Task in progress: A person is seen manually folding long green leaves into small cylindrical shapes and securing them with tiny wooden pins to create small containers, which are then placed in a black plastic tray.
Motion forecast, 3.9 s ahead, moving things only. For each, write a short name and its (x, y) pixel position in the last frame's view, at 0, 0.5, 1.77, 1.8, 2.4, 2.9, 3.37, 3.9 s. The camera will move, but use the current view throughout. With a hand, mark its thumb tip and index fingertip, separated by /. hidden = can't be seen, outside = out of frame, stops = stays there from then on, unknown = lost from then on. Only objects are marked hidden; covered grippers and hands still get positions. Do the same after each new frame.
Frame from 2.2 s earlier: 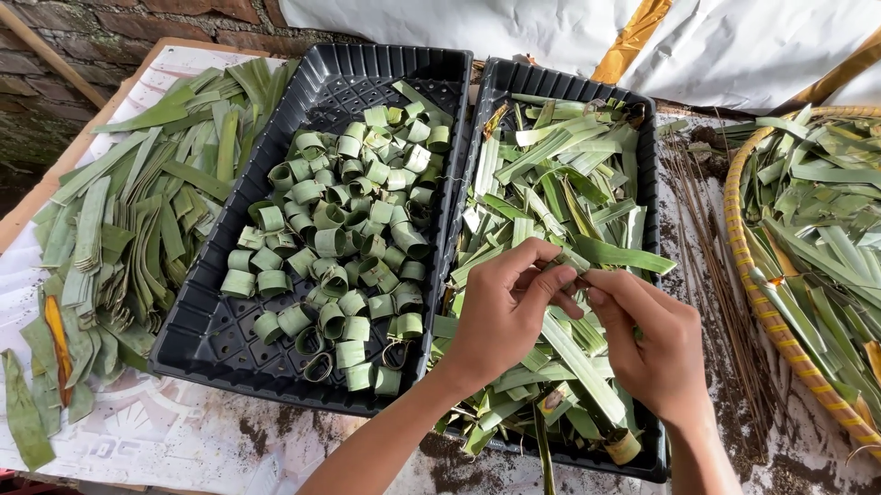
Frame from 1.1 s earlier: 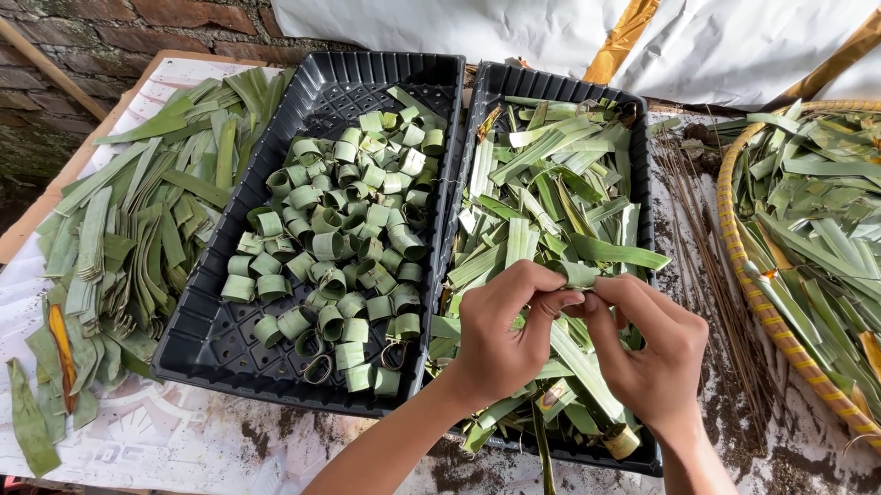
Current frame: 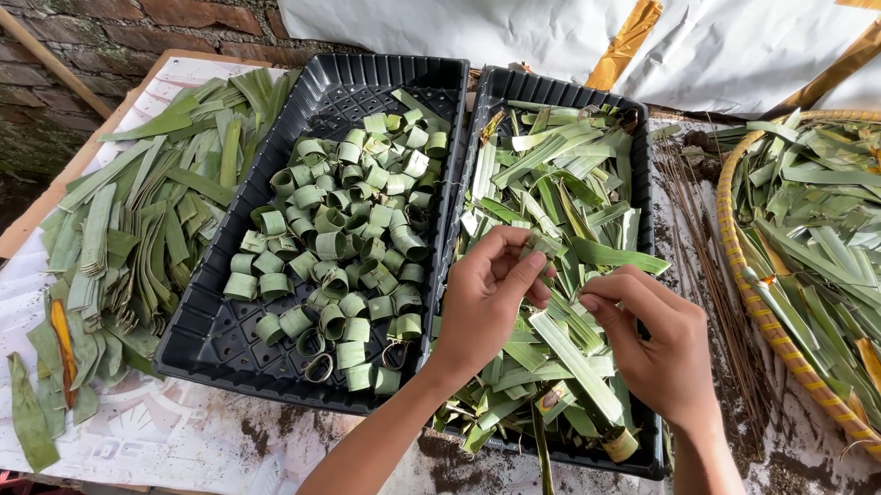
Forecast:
small rolled green leaf ring: (544, 247) (455, 274) hidden hidden hidden hidden hidden hidden
left hand: (540, 258)/(543, 253) (454, 284)/(454, 266) (437, 247)/(438, 254) (455, 249)/(455, 256) (537, 308)/(548, 293) (555, 250)/(570, 243) (555, 257)/(555, 239) (496, 338)/(515, 314)
right hand: (587, 298)/(584, 299) (540, 326)/(543, 327) (497, 266)/(498, 252) (509, 266)/(510, 251) (570, 328)/(580, 306) (579, 275)/(581, 272) (614, 231)/(608, 228) (537, 352)/(539, 317)

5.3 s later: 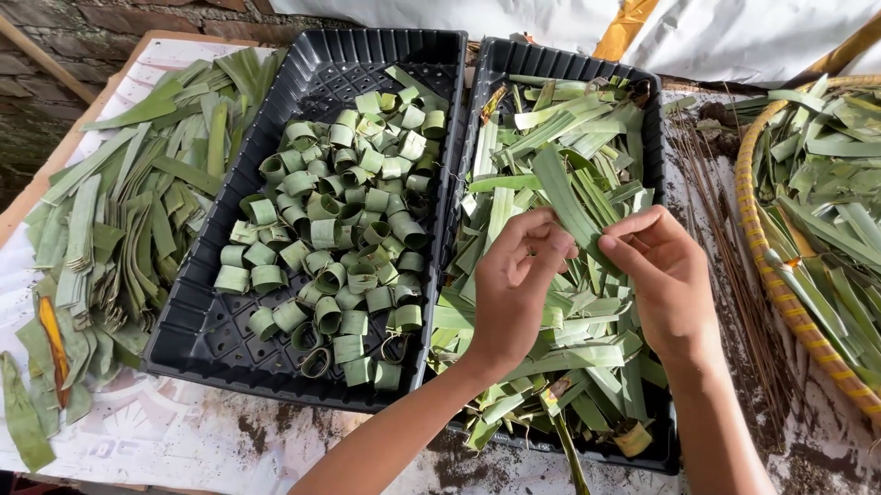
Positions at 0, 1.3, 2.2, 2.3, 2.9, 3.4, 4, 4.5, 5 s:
green leaf strip for a ring: (567, 201) (581, 267) (554, 264) (557, 262) (552, 251) (558, 255) (571, 251) (570, 248) (531, 234)
left hand: (567, 239)/(567, 223) (566, 244)/(579, 250) (538, 245)/(564, 238) (544, 238)/(564, 229) (533, 241)/(544, 217) (536, 254)/(556, 239) (518, 255)/(537, 232) (558, 258)/(564, 253) (524, 240)/(529, 237)
right hand: (607, 239)/(610, 233) (602, 250)/(572, 225) (568, 260)/(560, 248) (565, 262)/(554, 257) (558, 263)/(550, 261) (567, 274)/(580, 251) (573, 260)/(581, 276) (573, 254)/(576, 267) (527, 322)/(520, 310)

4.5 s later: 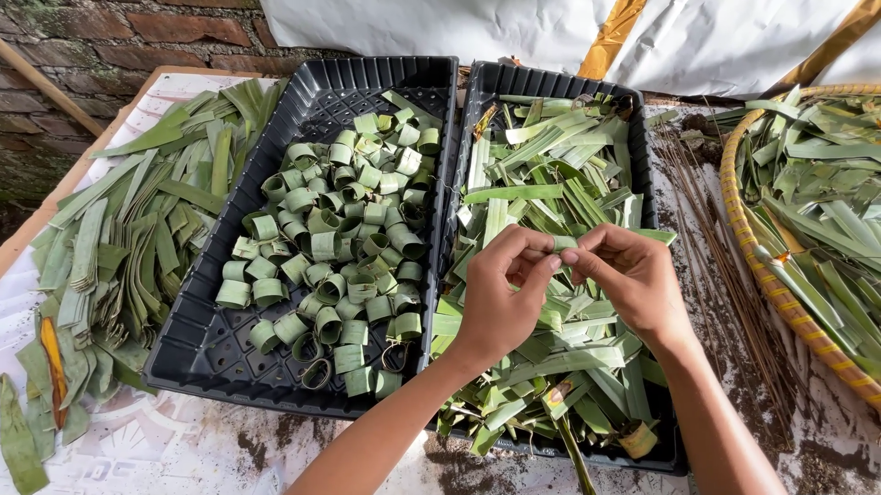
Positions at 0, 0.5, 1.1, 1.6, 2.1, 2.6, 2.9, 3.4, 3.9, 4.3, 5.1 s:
green leaf strip for a ring: (563, 246) (525, 235) (530, 219) (539, 225) (544, 238) (546, 239) (549, 243) (551, 258) (549, 246) (557, 243) (538, 257)
short thin wooden pin: hidden hidden (553, 245) (552, 242) (557, 252) (558, 256) hidden hidden hidden (567, 255) (551, 265)
left hand: (552, 256)/(558, 250) (518, 241)/(523, 238) (519, 232)/(526, 229) (527, 234)/(534, 233) (536, 243)/(544, 250) (537, 247)/(545, 252) (537, 251)/(546, 255) (538, 270)/(547, 266) (538, 246)/(543, 252) (539, 253)/(553, 252) (526, 249)/(538, 244)
right hand: (566, 253)/(571, 266) (526, 327)/(519, 315) (566, 259)/(553, 261) (569, 254)/(555, 262) (573, 259)/(553, 273) (575, 263)/(555, 277) (573, 267)/(558, 285) (556, 278)/(560, 304) (568, 266)/(559, 287) (586, 261)/(562, 276) (570, 275)/(555, 303)

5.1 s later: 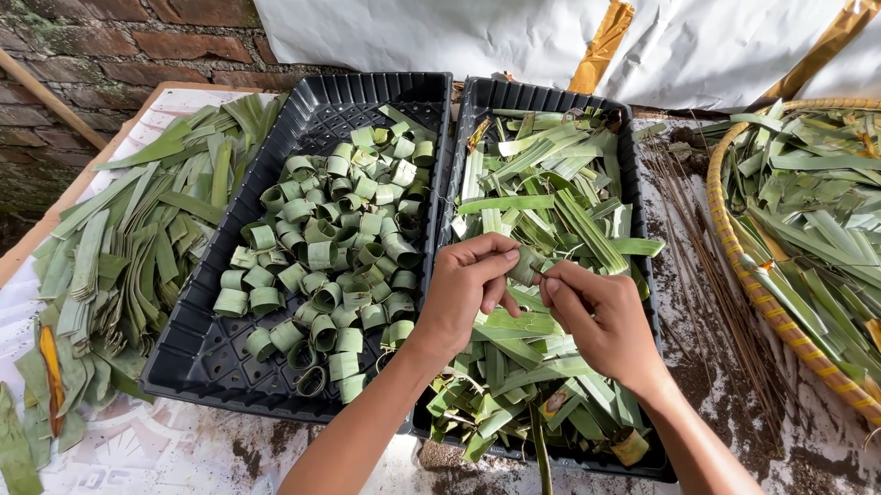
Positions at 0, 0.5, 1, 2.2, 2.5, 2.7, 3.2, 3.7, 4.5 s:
green leaf strip for a ring: (527, 265) (536, 261) (543, 260) (547, 258) (537, 266) (536, 267) (516, 248) (504, 261) (348, 278)
short thin wooden pin: (540, 274) (544, 271) hidden hidden hidden hidden (614, 244) hidden hidden
left hand: (516, 258)/(527, 253) (517, 257)/(540, 254) (535, 265)/(541, 273) (539, 265)/(542, 271) (533, 264)/(540, 273) (527, 260)/(536, 267) (526, 254)/(529, 256) (517, 264)/(519, 271) (337, 291)/(341, 266)
right hand: (559, 283)/(544, 310) (560, 274)/(548, 308) (556, 274)/(552, 308) (552, 268)/(557, 310) (551, 273)/(542, 291) (549, 276)/(541, 296) (635, 250)/(616, 250) (664, 244)/(682, 281) (388, 337)/(351, 283)

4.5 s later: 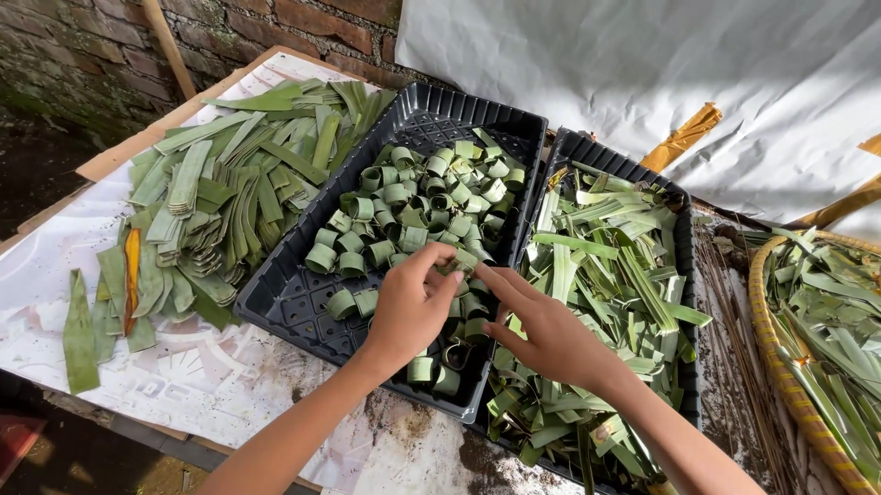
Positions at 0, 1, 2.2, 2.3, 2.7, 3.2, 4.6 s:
long thin wooden stick: hidden hidden hidden hidden (808, 350) (845, 416) (743, 392)
left hand: (452, 271)/(456, 251) (712, 377)/(724, 370) (736, 356)/(737, 361) (738, 350)/(737, 358) (722, 297)/(743, 308) (632, 328)/(670, 333) (549, 295)/(546, 289)
right hand: (488, 325)/(468, 268) (748, 402)/(767, 402) (750, 390)/(751, 389) (756, 388)/(755, 392) (793, 383)/(789, 391) (704, 348)/(689, 337) (618, 330)/(612, 336)

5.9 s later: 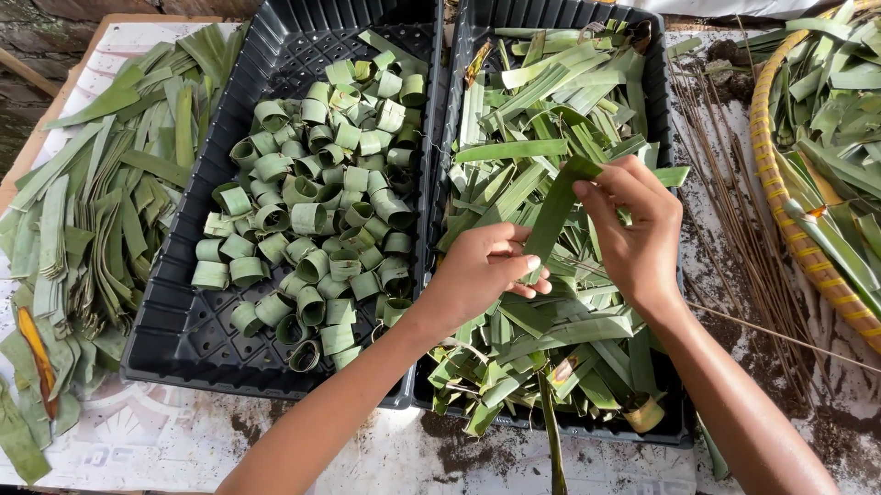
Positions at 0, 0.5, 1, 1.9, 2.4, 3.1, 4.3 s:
green leaf strip for a ring: (555, 213) (537, 261) (533, 264) (532, 250) (536, 247) (560, 231) (541, 239)
left hand: (533, 262)/(543, 245) (545, 251)/(552, 250) (533, 260)/(545, 258) (517, 250)/(538, 224) (518, 256)/(544, 224) (546, 253)/(553, 242) (534, 245)/(539, 251)
right hand: (580, 183)/(573, 179) (591, 234)/(551, 216) (581, 246)/(544, 234) (535, 265)/(522, 243) (530, 267)/(553, 250) (550, 247)/(566, 256) (549, 246)/(555, 251)

